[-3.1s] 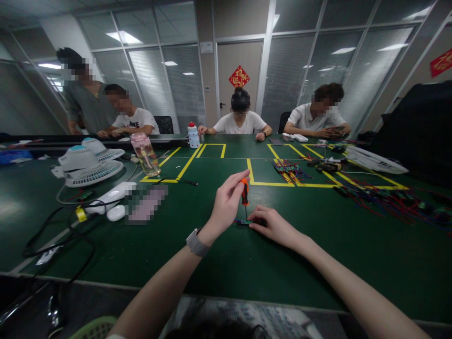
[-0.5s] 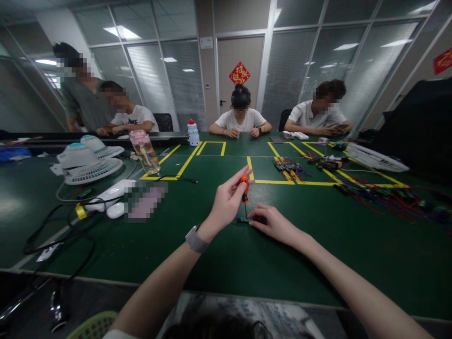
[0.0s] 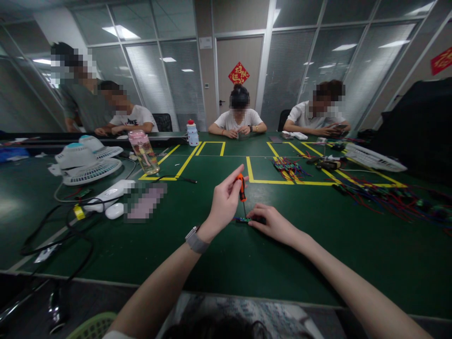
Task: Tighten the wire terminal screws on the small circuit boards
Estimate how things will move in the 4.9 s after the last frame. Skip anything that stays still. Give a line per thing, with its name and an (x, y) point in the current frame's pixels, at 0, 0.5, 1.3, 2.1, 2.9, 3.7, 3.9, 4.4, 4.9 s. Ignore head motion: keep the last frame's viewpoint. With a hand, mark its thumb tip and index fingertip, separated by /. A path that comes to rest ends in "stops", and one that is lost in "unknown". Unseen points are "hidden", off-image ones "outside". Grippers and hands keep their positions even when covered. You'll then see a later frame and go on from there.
left hand: (243, 181)/(245, 165) (248, 183)/(250, 168) (245, 183)/(253, 170) (245, 182)/(253, 170) (245, 184)/(255, 174) (245, 183)/(252, 170) (247, 184)/(251, 172) (248, 185)/(252, 175) (246, 183)/(251, 177)

